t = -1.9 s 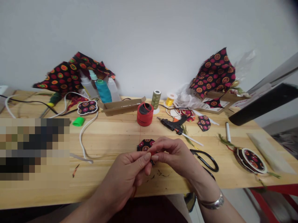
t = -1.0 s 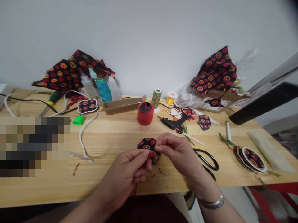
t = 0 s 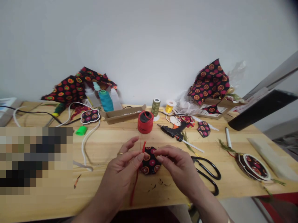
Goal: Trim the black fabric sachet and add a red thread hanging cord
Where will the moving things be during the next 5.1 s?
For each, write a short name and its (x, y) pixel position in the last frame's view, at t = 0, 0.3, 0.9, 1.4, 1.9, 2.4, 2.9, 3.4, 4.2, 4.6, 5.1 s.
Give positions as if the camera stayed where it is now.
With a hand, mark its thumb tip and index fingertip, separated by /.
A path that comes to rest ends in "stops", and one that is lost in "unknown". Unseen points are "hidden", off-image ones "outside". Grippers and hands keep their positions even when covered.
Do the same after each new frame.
red thread cord: (141, 156) (144, 156) (126, 141) (121, 140) (124, 147) (120, 158) (133, 158) (124, 152) (140, 130) (148, 128) (142, 130)
black-handled scissors: (202, 169) (202, 169) (202, 169) (202, 169) (202, 169) (196, 164) (212, 158) (212, 153) stops
left hand: (144, 154)/(148, 152) (146, 154)/(149, 150) (130, 141)/(131, 142) (126, 142)/(124, 146) (127, 154)/(122, 163) (121, 163)/(119, 164) (136, 158)/(135, 161) (125, 155)/(123, 161) (144, 128)/(145, 133) (151, 128)/(153, 134) (144, 127)/(147, 131)
right hand: (158, 157)/(153, 155) (143, 167)/(139, 146) (149, 157)/(143, 158) (154, 154)/(146, 153) (139, 193)/(133, 158) (194, 167)/(188, 157) (213, 164)/(208, 154) (151, 200)/(134, 159) (162, 135)/(162, 141) (158, 126)/(150, 121) (148, 136)/(144, 133)

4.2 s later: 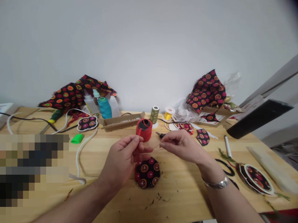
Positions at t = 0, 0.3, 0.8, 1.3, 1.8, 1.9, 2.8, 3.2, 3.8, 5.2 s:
red thread cord: (139, 140) (147, 138) (140, 139) (144, 141) (147, 142) (148, 142) (147, 143) (151, 146) stops
left hand: (143, 139)/(143, 143) (150, 138)/(152, 144) (143, 137)/(145, 141) (148, 141)/(148, 141) (150, 144)/(154, 146) (150, 144)/(154, 146) (149, 145)/(150, 148) (152, 148)/(154, 152) (151, 144)/(155, 151) (151, 147)/(152, 151)
right hand: (161, 145)/(161, 152) (157, 136)/(149, 130) (147, 146)/(142, 142) (152, 140)/(150, 136) (144, 155)/(142, 139) (144, 153)/(142, 141) (152, 139)/(149, 141) (153, 140)/(152, 141) (152, 140)/(151, 145) (151, 142)/(151, 146)

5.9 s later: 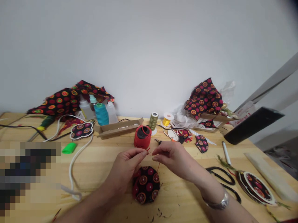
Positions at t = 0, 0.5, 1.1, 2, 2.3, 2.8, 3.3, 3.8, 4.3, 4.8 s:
red thread cord: (147, 152) (152, 157) (154, 159) (152, 155) (150, 153) (151, 154) (150, 154) (151, 155) (151, 155) (149, 153)
left hand: (149, 151)/(150, 153) (153, 158)/(156, 161) (155, 161)/(158, 161) (152, 154)/(155, 157) (151, 153)/(153, 152) (152, 154)/(154, 157) (151, 153)/(154, 156) (152, 154)/(155, 155) (151, 154)/(155, 153) (149, 152)/(152, 152)
right hand: (153, 157)/(151, 158) (156, 151)/(154, 155) (156, 152)/(155, 155) (155, 153)/(153, 157) (155, 154)/(152, 157) (155, 153)/(150, 154) (155, 153)/(152, 155) (154, 154)/(151, 157) (153, 156)/(150, 159) (151, 158)/(147, 158)

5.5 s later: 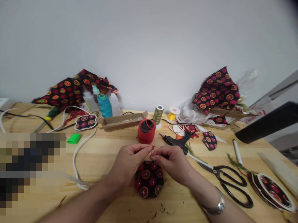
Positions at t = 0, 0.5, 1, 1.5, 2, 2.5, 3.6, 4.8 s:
red thread cord: (152, 149) (152, 151) (157, 157) (155, 153) (153, 151) (155, 152) (156, 151) (150, 147)
left hand: (154, 148)/(157, 148) (154, 150)/(157, 152) (159, 158)/(161, 162) (155, 152)/(157, 156) (154, 149)/(154, 154) (156, 151)/(160, 155) (157, 153)/(161, 152) (151, 145)/(152, 147)
right hand: (152, 157)/(149, 161) (156, 156)/(153, 159) (157, 151)/(157, 155) (156, 152)/(154, 150) (155, 152)/(153, 148) (156, 150)/(157, 152) (156, 149)/(155, 153) (154, 153)/(151, 157)

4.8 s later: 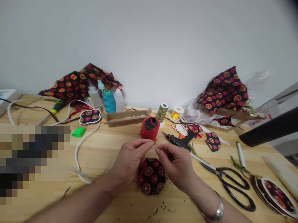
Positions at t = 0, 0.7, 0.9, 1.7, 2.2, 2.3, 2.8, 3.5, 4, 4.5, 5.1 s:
red thread cord: (154, 144) (156, 147) (159, 154) (158, 147) (157, 149) (157, 149) (156, 149) (159, 148) (159, 149) (157, 146) (155, 144)
left hand: (155, 142)/(156, 144) (159, 148)/(160, 151) (163, 157)/(165, 162) (158, 147)/(160, 151) (159, 149)/(161, 155) (160, 149)/(161, 155) (157, 147)/(159, 155) (159, 149)/(163, 149) (158, 150)/(163, 151) (156, 148)/(159, 150) (154, 145)/(157, 147)
right hand: (158, 150)/(155, 154) (159, 156)/(156, 159) (162, 150)/(158, 155) (160, 148)/(157, 147) (157, 150)/(157, 148) (157, 150)/(158, 149) (159, 148)/(159, 150) (160, 146)/(161, 151) (160, 147)/(161, 151) (156, 150)/(155, 148) (159, 148)/(155, 149)

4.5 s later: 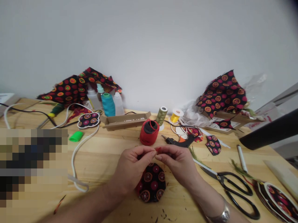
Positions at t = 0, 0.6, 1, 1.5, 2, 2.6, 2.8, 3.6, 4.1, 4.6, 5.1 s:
left hand: (156, 152)/(159, 155) (154, 150)/(157, 151) (154, 150)/(157, 151) (154, 149)/(158, 148) (154, 149)/(157, 152) (155, 152)/(161, 153) (158, 156)/(167, 153) (155, 149)/(159, 152) (155, 149)/(159, 151) (156, 150)/(159, 153) (156, 152)/(159, 155)
right hand: (156, 155)/(154, 153) (159, 152)/(155, 153) (159, 155)/(154, 157) (158, 157)/(153, 160) (158, 161)/(151, 161) (163, 158)/(157, 157) (165, 155)/(159, 155) (161, 152)/(156, 155) (158, 156)/(153, 161) (157, 158)/(152, 163) (158, 160)/(154, 168)

